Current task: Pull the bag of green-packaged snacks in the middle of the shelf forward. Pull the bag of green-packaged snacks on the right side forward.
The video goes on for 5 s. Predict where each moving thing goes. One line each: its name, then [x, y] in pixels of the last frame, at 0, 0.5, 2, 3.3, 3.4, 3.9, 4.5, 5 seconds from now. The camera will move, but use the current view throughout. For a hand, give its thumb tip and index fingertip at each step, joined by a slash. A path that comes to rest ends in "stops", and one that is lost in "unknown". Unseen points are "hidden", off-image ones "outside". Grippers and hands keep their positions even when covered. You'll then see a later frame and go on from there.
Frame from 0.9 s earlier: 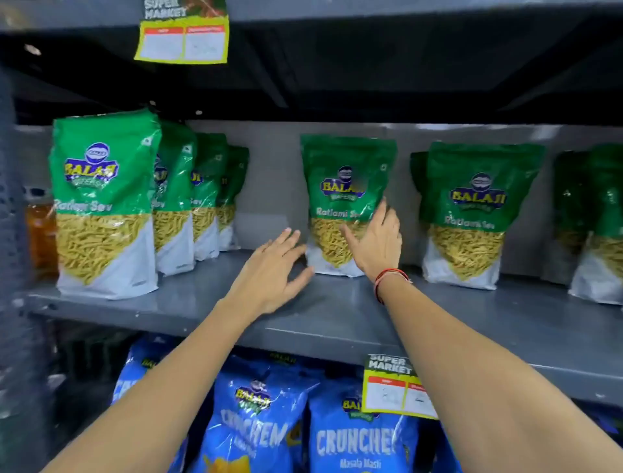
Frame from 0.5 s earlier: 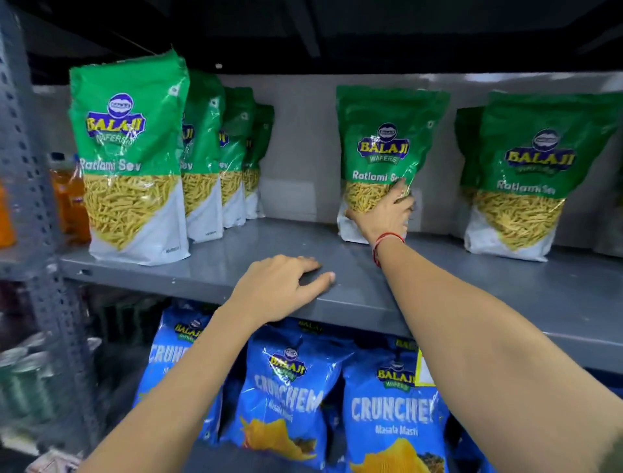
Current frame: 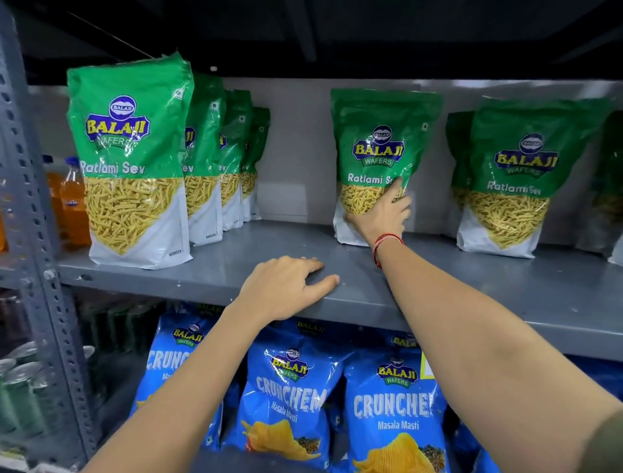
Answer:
green Balaji Ratlami Sev bag: [380, 166] [389, 167] [395, 164] [403, 166] stops
green Balaji Ratlami Sev bag: [519, 176] [519, 176] [519, 176] [528, 174] [528, 174] [540, 176] [606, 180] outside
left hand: [336, 276]/[318, 271] [349, 310]/[324, 261] [344, 288]/[308, 271] [578, 311]/[500, 299] [577, 310]/[500, 299] [584, 318]/[502, 295] [601, 337]/[505, 289] [612, 341]/[507, 295]
right hand: [340, 209]/[401, 180] [343, 217]/[416, 181] [373, 227]/[456, 181] [485, 226]/[547, 195] [485, 227]/[547, 196] [502, 235]/[563, 196] [556, 258]/outside [605, 281]/outside

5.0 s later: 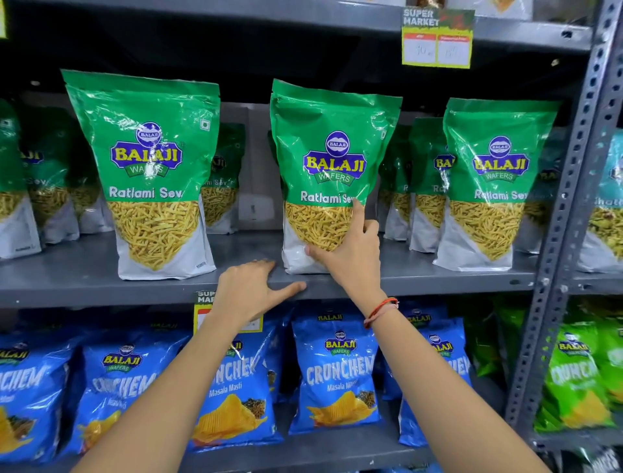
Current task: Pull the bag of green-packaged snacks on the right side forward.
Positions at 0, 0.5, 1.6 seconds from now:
right hand: [306, 246]/[355, 198] [308, 257]/[363, 203] [319, 234]/[348, 218]

